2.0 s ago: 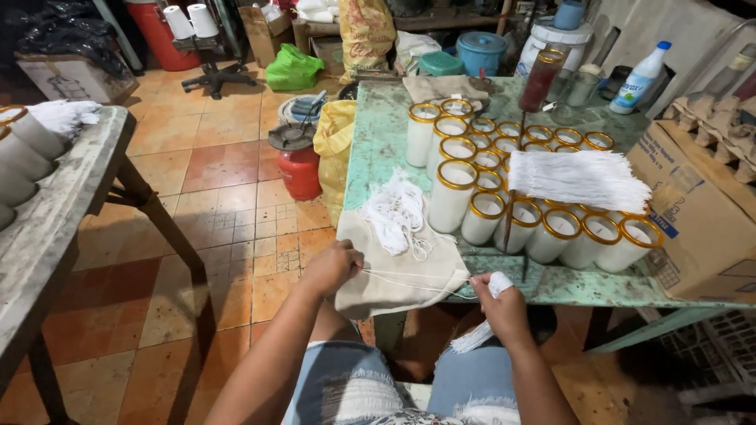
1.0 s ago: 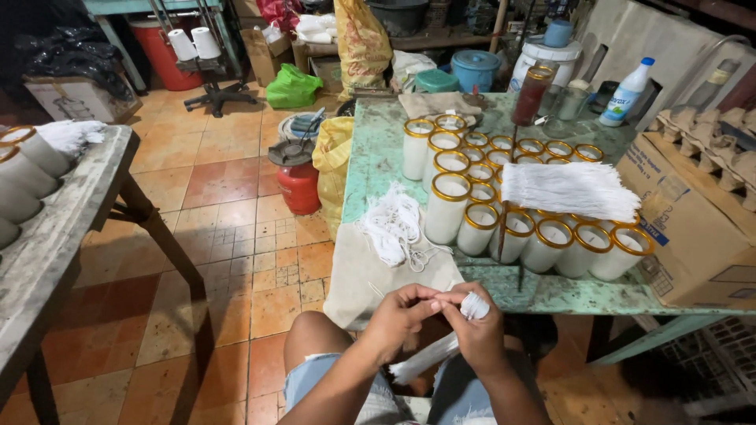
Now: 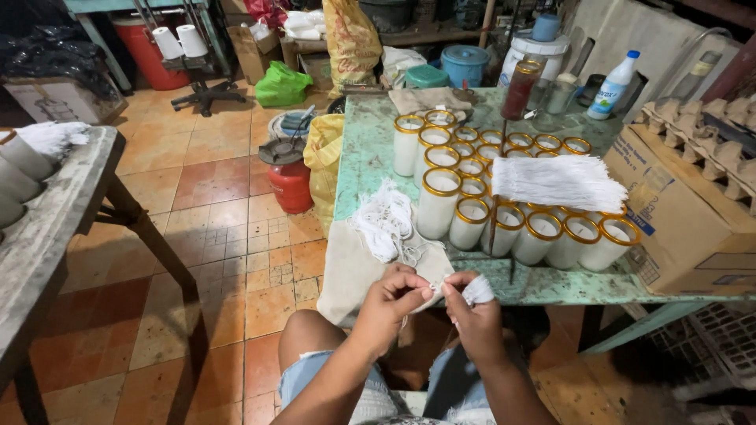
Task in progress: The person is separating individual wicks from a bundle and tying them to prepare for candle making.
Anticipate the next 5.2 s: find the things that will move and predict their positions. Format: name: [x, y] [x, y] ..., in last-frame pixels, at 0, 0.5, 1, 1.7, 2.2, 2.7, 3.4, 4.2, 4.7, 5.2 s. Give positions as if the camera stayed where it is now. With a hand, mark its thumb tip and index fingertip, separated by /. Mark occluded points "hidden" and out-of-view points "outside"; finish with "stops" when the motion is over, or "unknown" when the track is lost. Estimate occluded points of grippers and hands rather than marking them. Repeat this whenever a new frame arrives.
bundle of tied white wicks: [476, 293] [476, 299] [431, 336] [499, 318] [492, 312] [455, 327] [468, 329] [485, 325] [485, 325] [478, 327]
single white wick: [435, 289] [435, 291] [425, 305] hidden hidden hidden hidden hidden hidden hidden
single white wick: hidden hidden hidden [408, 252] [443, 260] [422, 293] [411, 292] [411, 290] [430, 292] [410, 296]
left hand: [431, 291]/[430, 290] [434, 295]/[431, 296] [440, 303]/[443, 295] [407, 258]/[409, 260] [450, 279]/[448, 267] [411, 279]/[406, 284] [371, 285]/[374, 275] [340, 280]/[344, 274] [377, 299]/[379, 288] [350, 299]/[349, 295]
right hand: [447, 286]/[449, 286] [446, 293]/[445, 296] [424, 354]/[424, 349] [518, 279]/[519, 244] [486, 280]/[492, 266] [436, 299]/[433, 301] [467, 281]/[461, 285] [495, 279]/[490, 280] [495, 278]/[490, 279] [470, 284]/[467, 285]

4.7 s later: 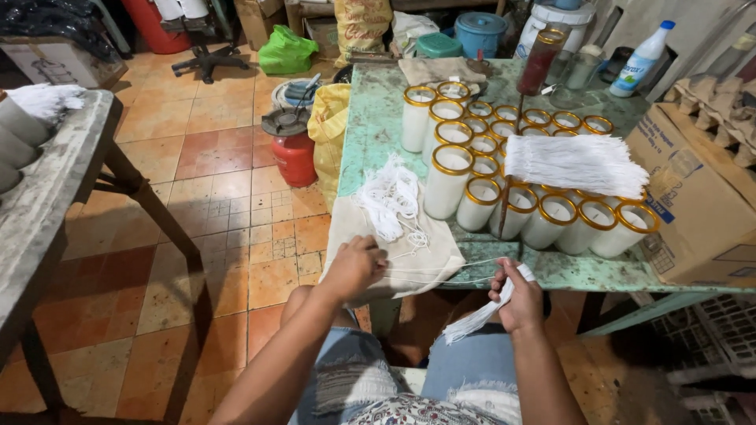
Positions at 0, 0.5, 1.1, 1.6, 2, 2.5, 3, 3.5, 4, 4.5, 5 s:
bundle of tied white wicks: [491, 307] [484, 309] [533, 277] [463, 309] [451, 305] [473, 293] [475, 308] [473, 304] [463, 313] [514, 315] [442, 299]
single white wick: [437, 272] [416, 276] [458, 267] [432, 291] [433, 302] [434, 284] [433, 289] [431, 294] [432, 297] hidden hidden
single white wick: hidden hidden hidden [371, 262] [371, 262] [371, 262] [371, 262] [371, 262] [371, 262] [388, 259] [395, 295]
left hand: [382, 277]/[385, 266] [355, 276]/[353, 272] [358, 283]/[355, 278] [432, 292]/[436, 287] [435, 295]/[437, 293] [428, 287]/[430, 282] [427, 289]/[427, 289] [430, 295]/[430, 296] [437, 295]/[439, 295] [372, 268]/[379, 265] [418, 300]/[420, 300]
right hand: [505, 260]/[500, 261] [479, 265]/[476, 266] [518, 260]/[515, 256] [445, 286]/[440, 286] [436, 292]/[433, 290] [441, 292]/[441, 293] [449, 293]/[453, 296] [458, 295]/[457, 298] [469, 316]/[469, 319] [589, 263]/[583, 239] [419, 313]/[413, 274]

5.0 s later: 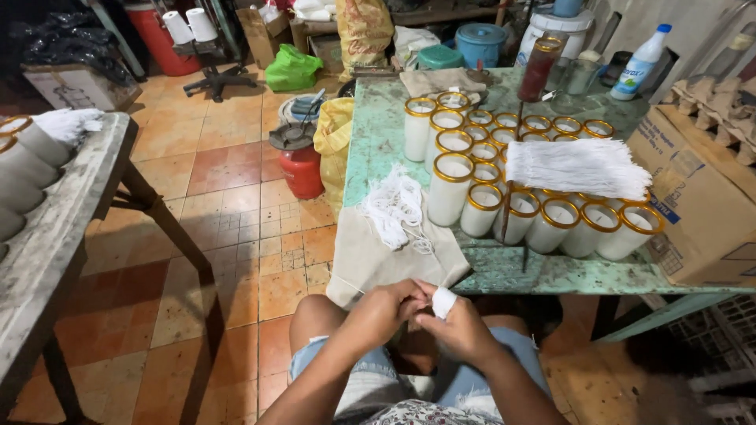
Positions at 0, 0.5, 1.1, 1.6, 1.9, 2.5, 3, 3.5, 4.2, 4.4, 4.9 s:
bundle of tied white wicks: [443, 303] [480, 295] [489, 319] [487, 315] [491, 315] [464, 307] [446, 328] [477, 290] [471, 297] [455, 310] [540, 313]
single white wick: [396, 300] [423, 297] [425, 274] [418, 272] [429, 269] [438, 281] [446, 301] [441, 283] [446, 285] [431, 287] hidden
left hand: [419, 304]/[421, 305] [408, 295]/[420, 296] [359, 268]/[366, 264] [361, 260]/[363, 257] [367, 264]/[367, 261] [448, 286]/[449, 274] [450, 303]/[453, 299] [434, 287]/[436, 285] [442, 288]/[441, 287] [440, 284]/[440, 284] [400, 267]/[406, 269]
right hand: [420, 318]/[414, 279] [453, 282]/[450, 292] [499, 271]/[496, 274] [483, 272]/[482, 273] [501, 267]/[500, 267] [447, 286]/[446, 281] [439, 300]/[420, 293] [450, 285]/[447, 290] [474, 277]/[477, 289] [436, 323]/[429, 296] [592, 265]/[594, 230]

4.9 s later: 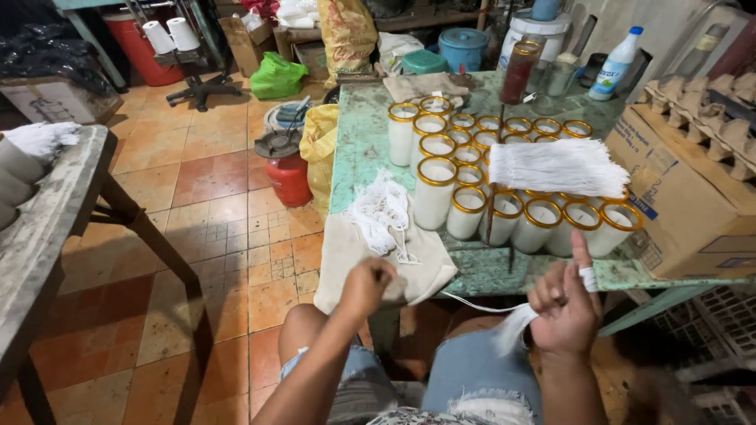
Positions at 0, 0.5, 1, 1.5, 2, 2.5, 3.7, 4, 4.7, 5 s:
bundle of tied white wicks: [526, 316] [482, 327] [442, 311] [427, 298] [433, 303] [451, 316] [477, 290] [455, 321] [462, 325] [463, 327]
single white wick: hidden [396, 240] [397, 297] [400, 297] [396, 283] [407, 299] [451, 281] [415, 277] [411, 281] [416, 284]
left hand: [387, 275]/[393, 276] [403, 266]/[400, 267] [405, 330]/[399, 323] [412, 347]/[414, 344] [399, 289]/[402, 294] [351, 279]/[363, 280] [452, 283]/[464, 271] [387, 275]/[387, 271] [365, 273]/[367, 271] [362, 267]/[360, 273]
right hand: [574, 267]/[575, 231] [477, 281]/[479, 251] [417, 311]/[411, 309] [400, 298]/[398, 303] [404, 302]/[404, 299] [459, 273]/[455, 273] [458, 289]/[457, 281] [473, 274]/[454, 270] [480, 282]/[467, 278] [485, 281]/[484, 285]

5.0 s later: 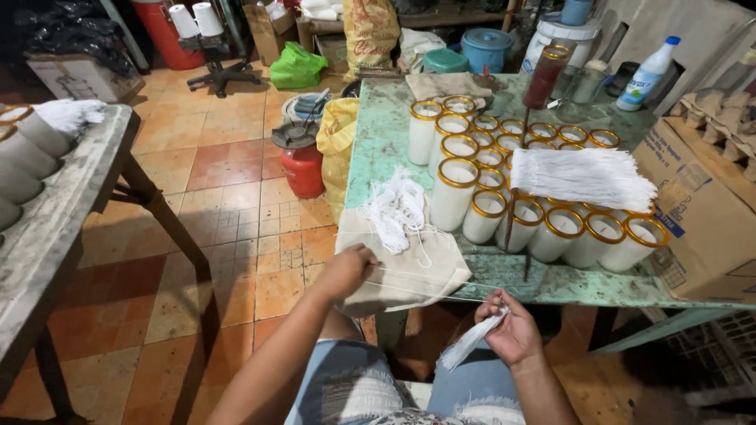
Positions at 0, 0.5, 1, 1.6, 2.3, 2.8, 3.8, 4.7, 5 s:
bundle of tied white wicks: [476, 334] [474, 329] [498, 198] [430, 222] [421, 245] [439, 224] [422, 237] [463, 239] [499, 213]
single white wick: [431, 287] [421, 289] [383, 217] [395, 201] [396, 197] [406, 209] [412, 198] hidden hidden
left hand: [377, 266]/[375, 271] [355, 275]/[358, 278] [329, 220]/[327, 217] [397, 204]/[396, 205] [394, 194]/[391, 191] [409, 212]/[406, 215] [407, 204]/[406, 195] [382, 210]/[380, 202] [363, 243]/[363, 240]
right hand: [501, 289]/[500, 292] [496, 287]/[493, 290] [462, 166]/[469, 162] [398, 201]/[400, 195] [404, 196]/[403, 193] [417, 204]/[414, 212] [436, 185]/[423, 189] [527, 162]/[520, 155] [485, 192]/[495, 162]

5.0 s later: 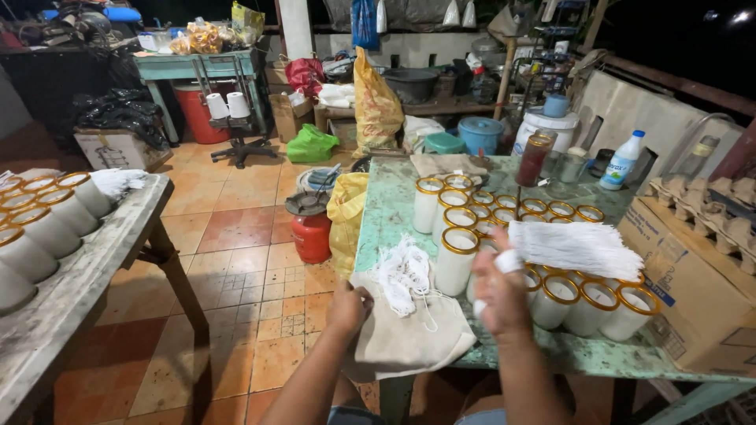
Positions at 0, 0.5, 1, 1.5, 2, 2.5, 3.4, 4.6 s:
bundle of tied white wicks: [499, 274] [427, 317] [441, 340] [465, 342] [487, 351] [479, 351] [495, 326] [437, 346]
single white wick: hidden [384, 294] [391, 292] [414, 313] [415, 328] [420, 318] [424, 302] [425, 298]
left hand: [371, 304]/[371, 301] [377, 305]/[376, 303] [357, 277]/[365, 280] [380, 303]/[382, 313] [375, 316]/[378, 314] [363, 318]/[363, 315] [364, 318]/[357, 310] [423, 292]/[424, 288]
right hand: [484, 254]/[491, 230] [404, 300]/[402, 278] [420, 308]/[418, 304] [458, 298]/[460, 301] [479, 305]/[472, 311] [492, 301]/[486, 307] [486, 288]/[492, 289] [434, 302]/[434, 301]

